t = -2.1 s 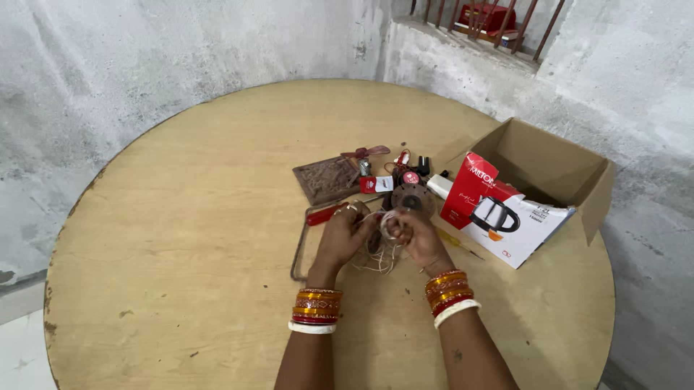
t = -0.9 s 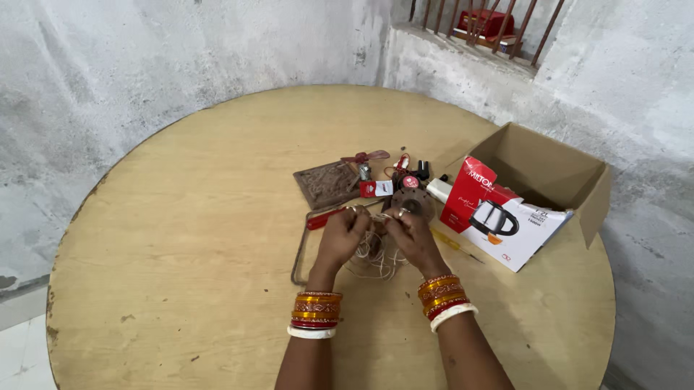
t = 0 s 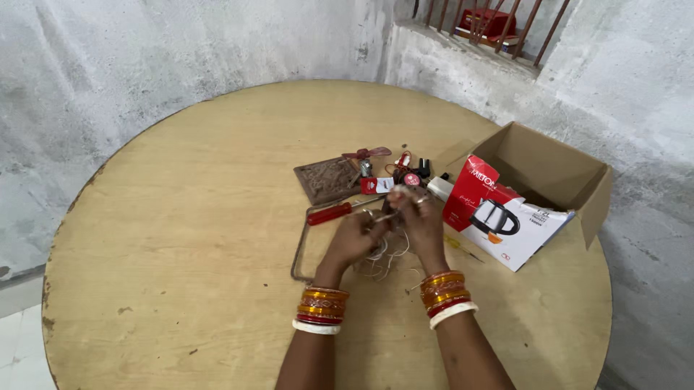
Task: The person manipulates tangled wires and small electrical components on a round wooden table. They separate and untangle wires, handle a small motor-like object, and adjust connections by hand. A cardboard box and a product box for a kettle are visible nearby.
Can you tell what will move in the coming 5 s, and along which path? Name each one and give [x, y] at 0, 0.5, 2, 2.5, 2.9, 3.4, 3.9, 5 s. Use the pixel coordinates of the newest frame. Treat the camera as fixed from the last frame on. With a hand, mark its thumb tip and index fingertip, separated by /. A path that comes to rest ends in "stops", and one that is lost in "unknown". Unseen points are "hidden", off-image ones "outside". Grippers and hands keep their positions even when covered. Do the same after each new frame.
tangled white wire: [390, 212] [371, 225] [375, 228] [391, 206] [391, 203] [375, 228] [387, 205] [373, 231]
left hand: [384, 225]/[387, 227] [357, 201]/[361, 206] [369, 207]/[369, 213] [382, 221]/[384, 212] [384, 225]/[384, 230] [364, 205]/[365, 218] [373, 213]/[376, 214] [366, 206]/[364, 223]
right hand: [400, 194]/[395, 192] [384, 212]/[375, 223] [382, 220]/[379, 223] [413, 191]/[402, 195] [396, 199]/[388, 194] [379, 220]/[376, 218] [410, 193]/[401, 193] [378, 220]/[374, 229]

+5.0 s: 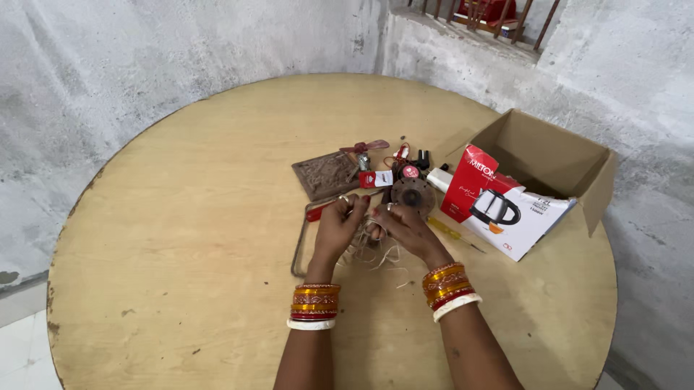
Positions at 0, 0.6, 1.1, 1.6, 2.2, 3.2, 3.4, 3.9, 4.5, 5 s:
tangled white wire: [372, 225] [397, 190] [383, 202] [381, 215] [389, 199] [396, 197] [393, 200] [383, 193] [381, 200] [397, 197]
left hand: [364, 200]/[363, 218] [386, 217]/[382, 225] [375, 206]/[379, 215] [369, 203]/[371, 212] [386, 222]/[383, 216] [313, 191]/[316, 185] [342, 188]/[351, 183] [364, 199]/[369, 201] [337, 185]/[341, 187] [378, 211]/[372, 205]
right hand: [377, 213]/[373, 223] [418, 177]/[404, 173] [393, 202]/[390, 188] [395, 201]/[392, 203] [395, 193]/[391, 183] [423, 193]/[426, 178] [405, 196]/[410, 179] [389, 202]/[392, 184] [384, 208]/[389, 192] [394, 201]/[397, 192]

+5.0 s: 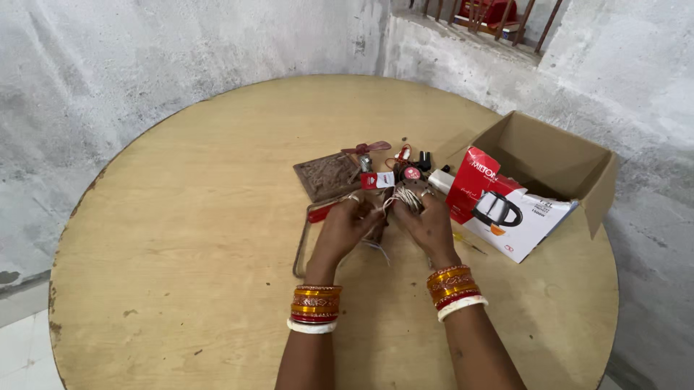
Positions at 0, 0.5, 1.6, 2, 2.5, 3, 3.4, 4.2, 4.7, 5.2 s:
tangled white wire: [399, 198] [396, 195] [399, 195] [402, 196] [401, 195] [406, 194] [409, 194] [406, 192] [419, 194] [404, 198]
left hand: [380, 213]/[374, 207] [322, 184]/[326, 185] [341, 188]/[351, 194] [343, 188]/[352, 193] [329, 186]/[335, 184] [312, 178]/[329, 159] [292, 166]/[309, 146] [278, 174]/[292, 160] [318, 182]/[331, 192] [349, 183]/[350, 201]
right hand: [396, 203]/[399, 193] [409, 202]/[409, 199] [413, 198]/[412, 198] [417, 198]/[414, 196] [422, 199]/[424, 204] [424, 200]/[426, 207] [429, 199]/[430, 211] [433, 198]/[433, 211] [443, 199]/[440, 205] [408, 204]/[406, 202]

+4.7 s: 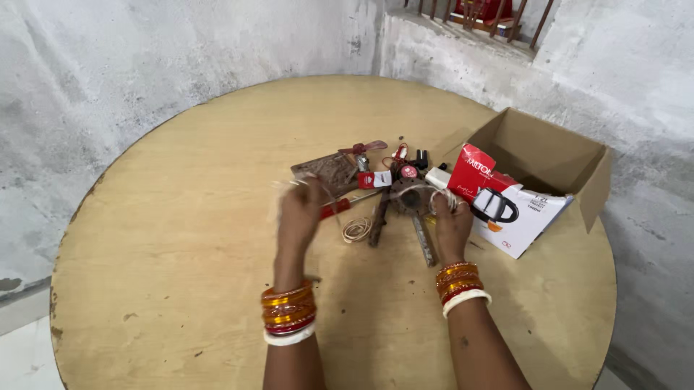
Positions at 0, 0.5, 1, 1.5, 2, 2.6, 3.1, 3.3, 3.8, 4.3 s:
tangled white wire: [416, 191] [401, 196] [391, 202] [375, 218] [387, 205] [396, 198] [377, 211] [373, 208] [383, 201] [400, 192]
left hand: [315, 181]/[328, 191] [346, 182]/[347, 199] [373, 206]/[368, 210] [348, 193]/[353, 200] [370, 205]/[371, 213] [385, 213]/[379, 222] [368, 198]/[359, 200] [363, 194]/[355, 202] [363, 197]/[361, 197] [394, 217]/[384, 222]
right hand: [440, 195]/[438, 201] [406, 201]/[403, 199] [396, 206]/[389, 203] [378, 219]/[373, 221] [401, 195]/[393, 198] [396, 202]/[392, 196] [376, 217]/[371, 215] [379, 214]/[371, 210] [402, 195]/[393, 195] [403, 193]/[398, 190]

